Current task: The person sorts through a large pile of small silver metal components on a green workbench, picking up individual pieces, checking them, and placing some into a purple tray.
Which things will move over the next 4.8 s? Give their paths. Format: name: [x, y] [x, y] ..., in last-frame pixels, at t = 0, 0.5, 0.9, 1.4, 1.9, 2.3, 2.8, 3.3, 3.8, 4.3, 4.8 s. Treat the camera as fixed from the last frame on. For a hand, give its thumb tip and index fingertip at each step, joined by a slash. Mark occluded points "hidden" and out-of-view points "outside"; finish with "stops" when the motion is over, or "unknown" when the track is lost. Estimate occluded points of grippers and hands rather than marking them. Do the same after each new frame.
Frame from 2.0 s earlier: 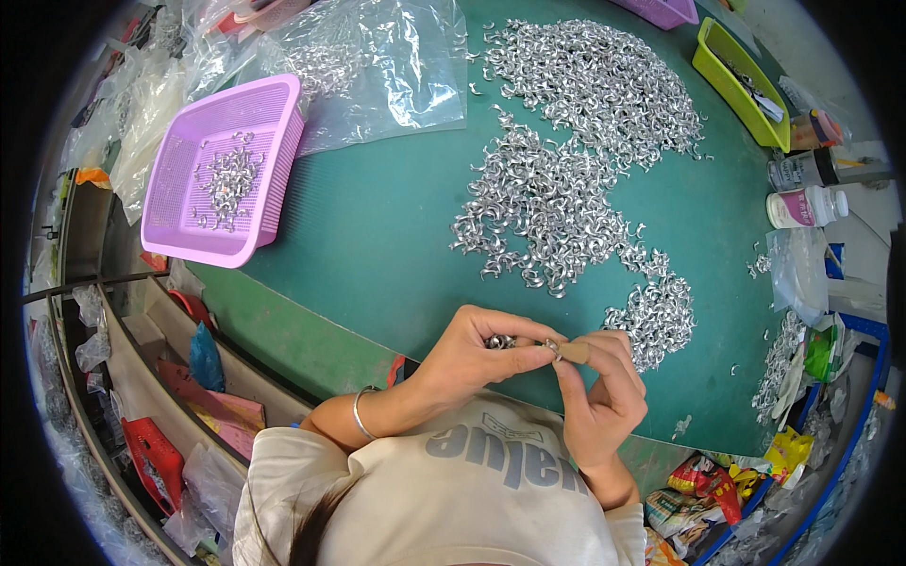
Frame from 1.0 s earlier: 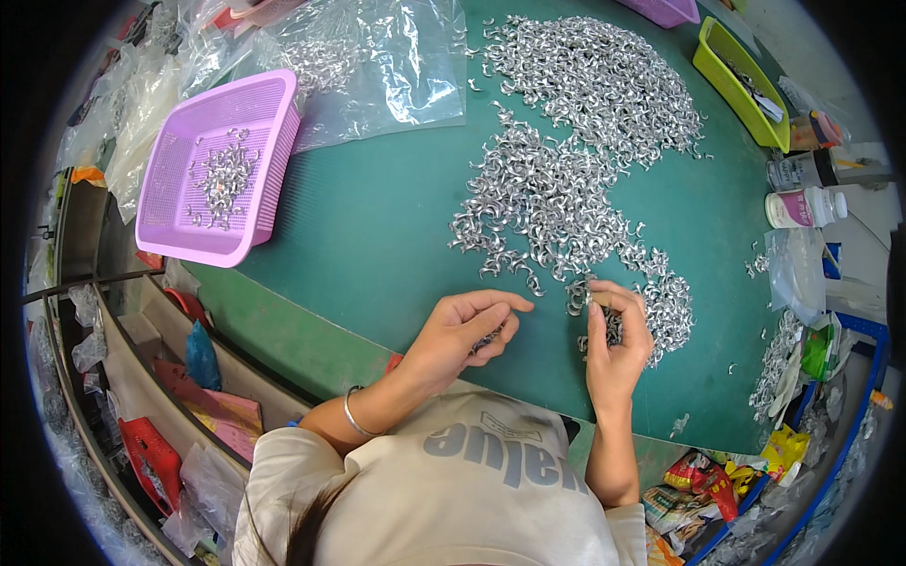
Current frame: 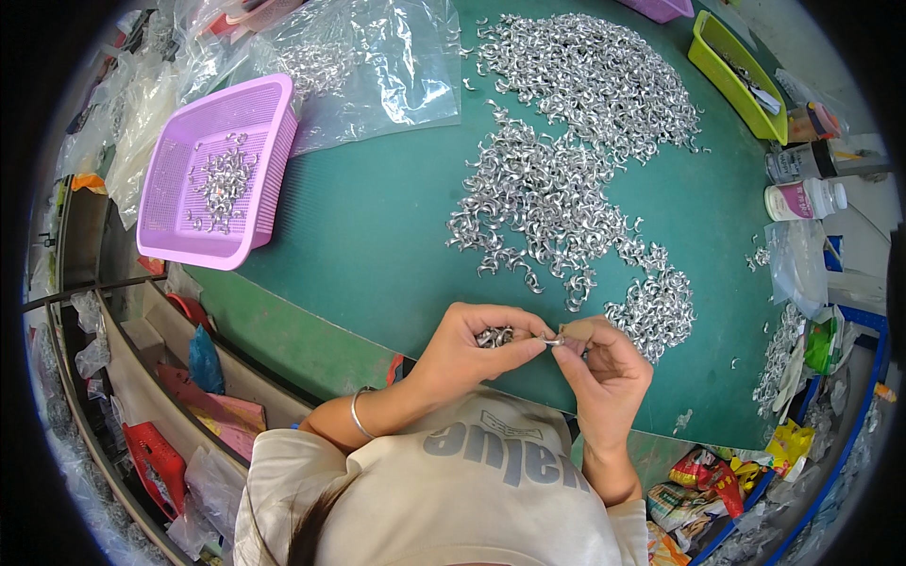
handful of small silver metal parts: [494, 337] [498, 337] [497, 338] [490, 330] [488, 341] [491, 349] [498, 385] [516, 391] [518, 389] [517, 384] [457, 332]
curved silver metal piece: [553, 342] [546, 344] [545, 346] [524, 340] hidden hidden hidden hidden hidden hidden hidden
curved silver metal piece: hidden hidden hidden hidden [540, 352] [549, 364] [578, 371] [603, 387] [605, 387] [598, 381] [521, 315]
left hand: [537, 345]/[544, 340] [537, 348]/[549, 340] [540, 348]/[550, 339] [519, 347]/[527, 343] [529, 353]/[537, 347] [534, 369]/[545, 361] [557, 388]/[569, 371] [579, 393]/[588, 382] [582, 401]/[591, 384] [575, 394]/[586, 379] [506, 328]/[509, 312]
right hand: [552, 354]/[569, 338] [545, 360]/[561, 340] [544, 364]/[558, 346] [558, 346]/[567, 331] [538, 365]/[554, 344] [547, 377]/[563, 360] [578, 372]/[585, 352] [591, 390]/[604, 374] [596, 392]/[609, 377] [596, 380]/[608, 368] [592, 303]/[601, 296]

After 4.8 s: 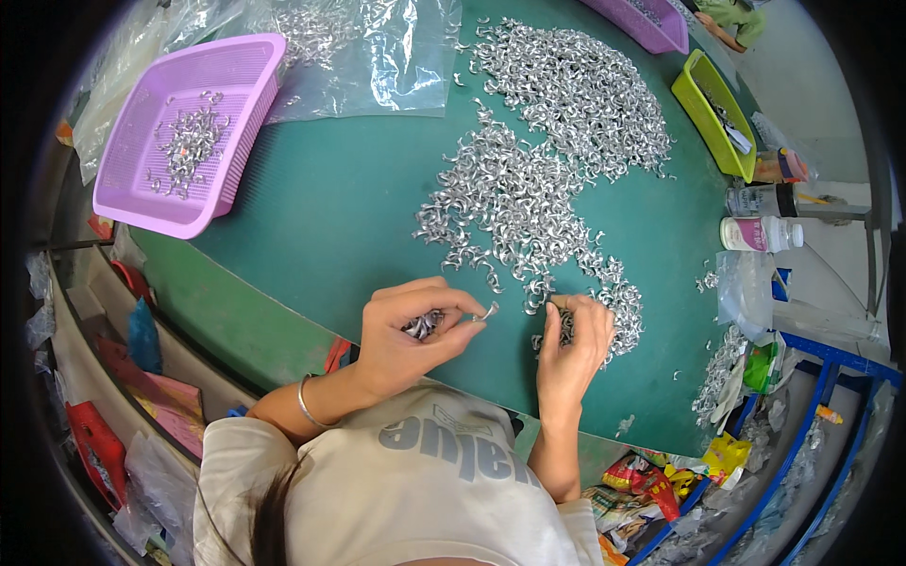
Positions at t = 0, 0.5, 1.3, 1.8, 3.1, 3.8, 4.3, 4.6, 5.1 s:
handful of small silver metal parts: [422, 325] [398, 304] [413, 315] [443, 342] [446, 363] [278, 255] [194, 187] [450, 330] [453, 327]
curved silver metal piece: [487, 313] [458, 286] [479, 301] [511, 338] [522, 351] hidden hidden hidden hidden
curved silver metal piece: hidden hidden [526, 295] [527, 332] [533, 342] [537, 338] [548, 310] [522, 333] [522, 346]
left hand: [470, 325]/[476, 309] [441, 299]/[443, 287] [463, 316]/[468, 296] [498, 349]/[507, 331] [507, 366]/[510, 351] [487, 350]/[497, 341] [233, 142]/[231, 133] [502, 347]/[514, 322] [504, 350]/[514, 336]
right hand: [550, 308]/[559, 301] [523, 287]/[532, 268] [524, 301]/[518, 285] [522, 342]/[528, 324] [522, 351]/[532, 340] [534, 342]/[542, 336] [541, 316]/[550, 303] [517, 341]/[529, 324] [527, 352]/[528, 336]

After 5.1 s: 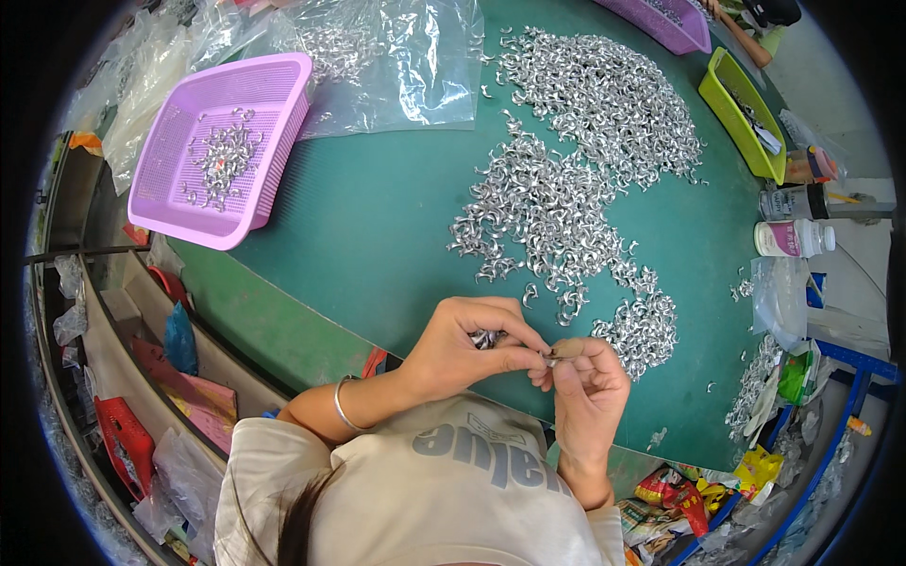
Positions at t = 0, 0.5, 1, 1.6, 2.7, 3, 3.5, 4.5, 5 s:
handful of small silver metal parts: [484, 338] [459, 360] [481, 330] [493, 342] [469, 336] [468, 337] [431, 339] [437, 321] [463, 337]
left hand: [534, 361]/[545, 348] [476, 335]/[471, 353] [518, 332]/[524, 332] [530, 337]/[548, 344] [520, 354]/[528, 331] [514, 348]/[516, 335] [441, 306]/[441, 343] [472, 313]/[483, 323] [514, 352]/[519, 326]
right hand: [557, 364]/[558, 348] [538, 327]/[554, 312] [537, 351]/[536, 345] [533, 358]/[553, 347] [532, 356]/[542, 342] [536, 354]/[545, 341] [509, 299]/[510, 284] [527, 294]/[529, 285] [528, 343]/[526, 325]

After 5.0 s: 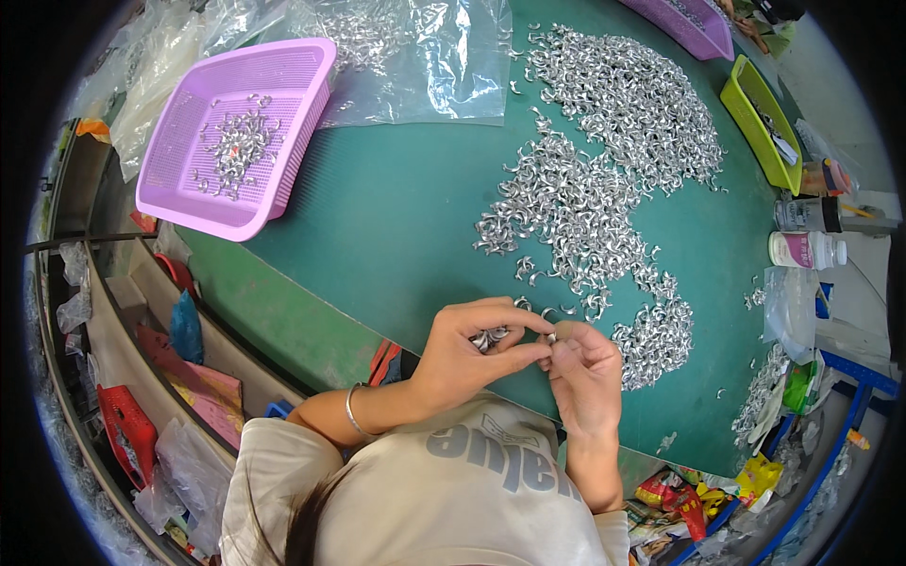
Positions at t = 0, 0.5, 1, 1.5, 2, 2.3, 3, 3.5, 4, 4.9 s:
handful of small silver metal parts: [488, 338] [486, 359] [479, 339] [495, 317] [497, 348] [499, 341] [505, 346] [482, 337] [490, 343] [514, 343]
curved silver metal piece: [551, 337] [559, 356] hidden hidden hidden hidden hidden hidden hidden hidden
curved silver metal piece: hidden hidden hidden [575, 310] [563, 332] [565, 335] [533, 340] hidden hidden hidden
left hand: [539, 355]/[546, 329] [537, 369]/[544, 350] [504, 305]/[512, 329] [538, 323]/[543, 304] [547, 342]/[553, 315] [542, 345]/[547, 328] [520, 321]/[517, 339] [486, 330]/[491, 327] [512, 307]/[521, 343] [556, 354]/[561, 342]
right hand: [553, 346]/[550, 328] [547, 359]/[562, 337] [569, 297]/[573, 276] [571, 318]/[569, 304] [563, 336]/[554, 321] [575, 340]/[565, 325] [589, 325]/[598, 315] [576, 334]/[577, 326] [590, 304]/[599, 292] [569, 356]/[582, 341]

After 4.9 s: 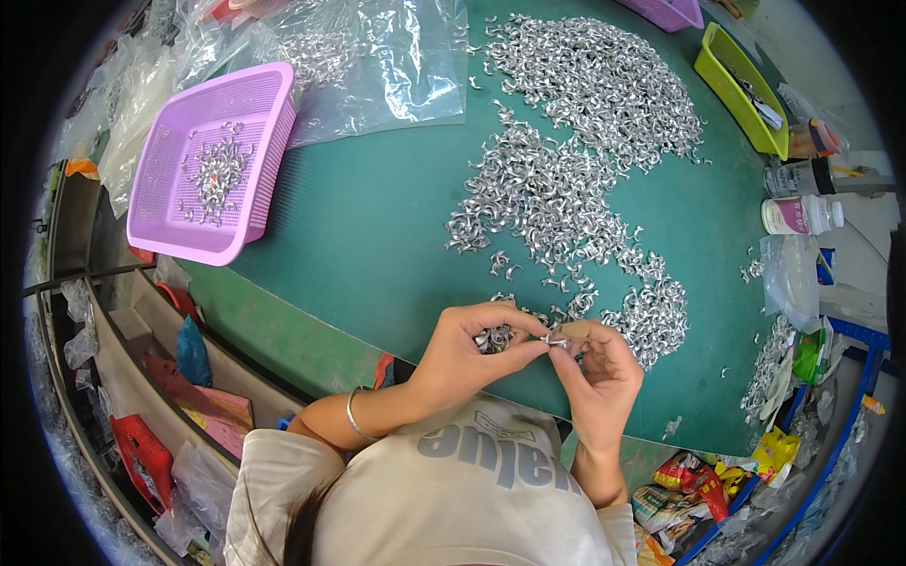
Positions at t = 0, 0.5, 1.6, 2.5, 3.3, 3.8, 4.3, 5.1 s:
handful of small silver metal parts: [493, 340] [497, 344] [491, 360] [489, 362] [487, 366] [484, 369] [486, 370] [482, 294]
curved silver metal piece: [556, 341] [551, 350] [556, 365] [557, 371] [555, 375] [552, 374] [552, 377] hidden
left hand: [537, 348]/[541, 334] [538, 355]/[539, 349] [539, 374]/[538, 362] [539, 382]/[539, 367] [535, 382]/[534, 375] [527, 383]/[530, 373] [528, 386]/[529, 376] [527, 297]/[529, 287]
right hand: [552, 349]/[563, 332] [554, 358]/[563, 343] [561, 366]/[563, 351] [558, 373]/[562, 358] [551, 375]/[558, 367] [554, 373]/[551, 360] [554, 374]/[550, 361] [685, 19]/[682, 19]

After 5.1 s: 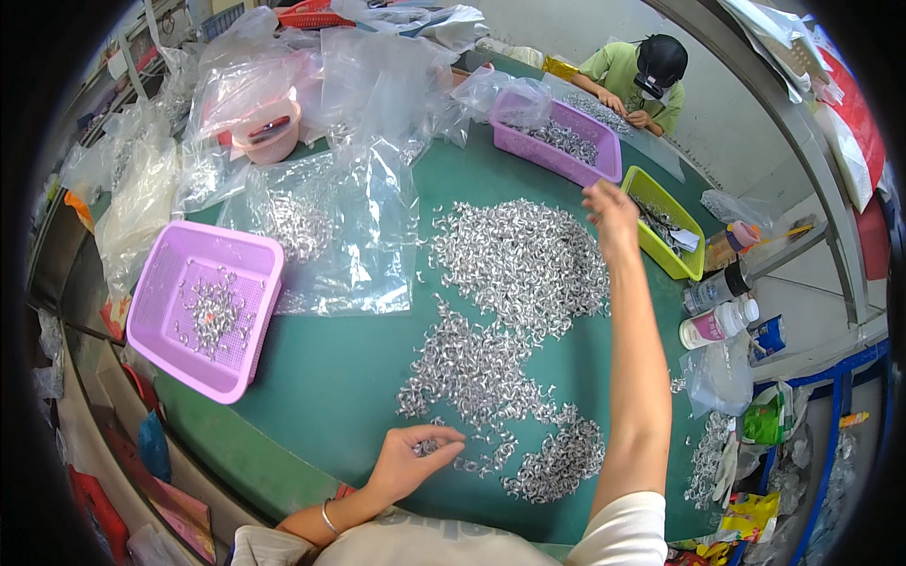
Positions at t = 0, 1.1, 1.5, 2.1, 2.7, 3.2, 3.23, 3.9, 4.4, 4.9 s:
handful of small silver metal parts: [423, 447] [422, 468] [439, 480] [439, 482] [437, 489] [432, 459] [432, 459] [422, 462] hidden hidden
curved silver metal piece: hidden [485, 439] [483, 474] [489, 482] hidden hidden hidden hidden hidden hidden
curved silver metal piece: hidden hidden hidden hidden hidden [510, 431] [509, 432] [661, 391] hidden hidden
left hand: [457, 449]/[459, 441] [451, 465]/[460, 463] [471, 483]/[478, 471] [476, 487]/[478, 477] [449, 475]/[453, 483] [459, 450]/[473, 452] [459, 450]/[473, 452] [454, 457]/[463, 461] outside outside
right hand: [593, 186]/[593, 183] [494, 444]/[496, 435] [488, 475]/[485, 463] [490, 486]/[491, 471] [504, 444]/[513, 436] [511, 437]/[513, 428] [510, 437]/[512, 429] [659, 397]/[663, 399] [569, 455]/[606, 418] [518, 468]/[562, 426]

